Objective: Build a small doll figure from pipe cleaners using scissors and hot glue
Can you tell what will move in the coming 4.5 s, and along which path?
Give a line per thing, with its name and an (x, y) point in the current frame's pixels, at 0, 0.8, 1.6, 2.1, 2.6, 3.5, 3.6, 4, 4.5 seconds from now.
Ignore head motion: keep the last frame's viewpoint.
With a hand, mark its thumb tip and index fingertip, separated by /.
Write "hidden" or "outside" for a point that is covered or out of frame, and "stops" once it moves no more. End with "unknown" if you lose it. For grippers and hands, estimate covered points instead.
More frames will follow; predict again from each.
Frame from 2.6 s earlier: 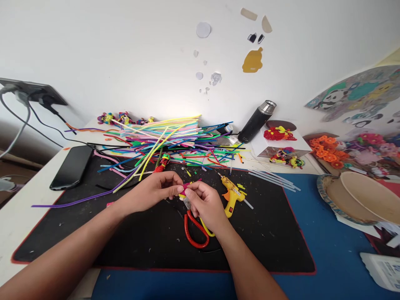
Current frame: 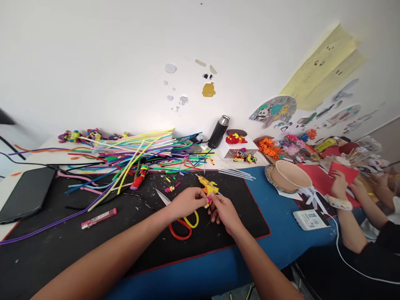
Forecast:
small magenta and yellow pipe cleaner piece: (208, 202) (191, 208) (154, 174) (158, 172) (163, 173) stops
yellow hot glue gun: (209, 188) (196, 180) (186, 169) (185, 179) (185, 181) stops
left hand: (208, 200)/(204, 204) (191, 208)/(188, 212) (157, 169)/(152, 177) (163, 168)/(156, 176) (167, 172)/(159, 178) stops
right hand: (208, 191)/(208, 204) (193, 190)/(187, 191) (184, 169)/(174, 183) (183, 179)/(177, 195) (180, 182)/(177, 199) (178, 183)/(178, 200) stops

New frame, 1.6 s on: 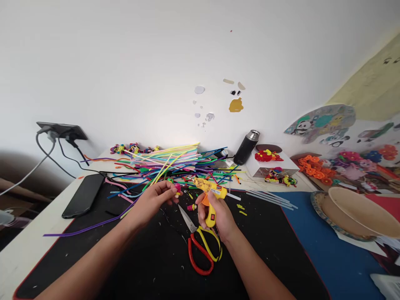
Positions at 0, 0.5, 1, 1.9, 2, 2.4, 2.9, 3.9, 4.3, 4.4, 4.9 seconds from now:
small magenta and yellow pipe cleaner piece: (178, 190) (183, 188) (187, 190) stops
yellow hot glue gun: (211, 189) (209, 199) (208, 202) stops
left hand: (182, 186)/(177, 193) (187, 185)/(180, 192) (191, 189)/(182, 194) stops
right hand: (209, 190)/(197, 202) (207, 200)/(199, 216) (204, 203)/(199, 220) (201, 204)/(201, 222) (202, 204)/(201, 222) (202, 203)/(201, 221) (201, 204)/(202, 223) stops

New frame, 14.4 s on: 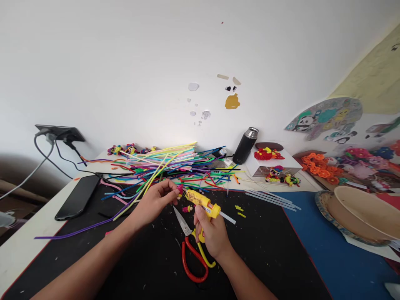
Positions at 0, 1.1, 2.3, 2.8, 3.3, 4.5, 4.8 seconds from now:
yellow hot glue gun: (203, 203) (204, 205) (202, 205) (202, 206) (202, 205) (232, 217) (230, 218)
right hand: (197, 205)/(195, 225) (197, 205)/(196, 225) (196, 206)/(195, 225) (194, 207)/(194, 226) (194, 207)/(192, 225) (234, 204)/(220, 218) (234, 203)/(216, 218)

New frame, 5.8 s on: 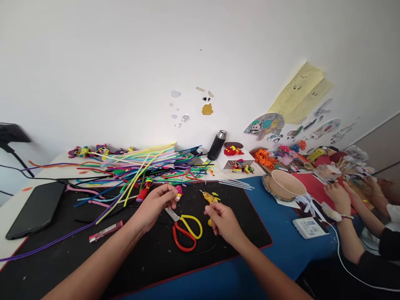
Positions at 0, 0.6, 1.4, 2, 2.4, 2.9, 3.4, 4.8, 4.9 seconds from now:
small magenta and yellow pipe cleaner piece: (179, 192) (178, 193) (173, 199) (172, 208) (168, 213) (166, 213) (170, 191) stops
red pipe cleaner doll figure: (144, 191) (144, 191) (144, 191) (147, 188) (148, 189) (152, 186) (157, 181) (166, 186) (166, 186)
left hand: (181, 189)/(176, 197) (181, 192)/(177, 200) (173, 199)/(171, 203) (143, 191)/(143, 189) (147, 194)/(144, 187) (154, 191)/(150, 185) (159, 191)/(155, 190) (168, 195)/(163, 194) (168, 195)/(163, 194)
right hand: (204, 206)/(205, 216) (181, 194)/(179, 199) (175, 198)/(175, 206) (175, 205)/(173, 214) (171, 210)/(170, 219) (170, 210)/(170, 220) (170, 190)/(172, 199) stops

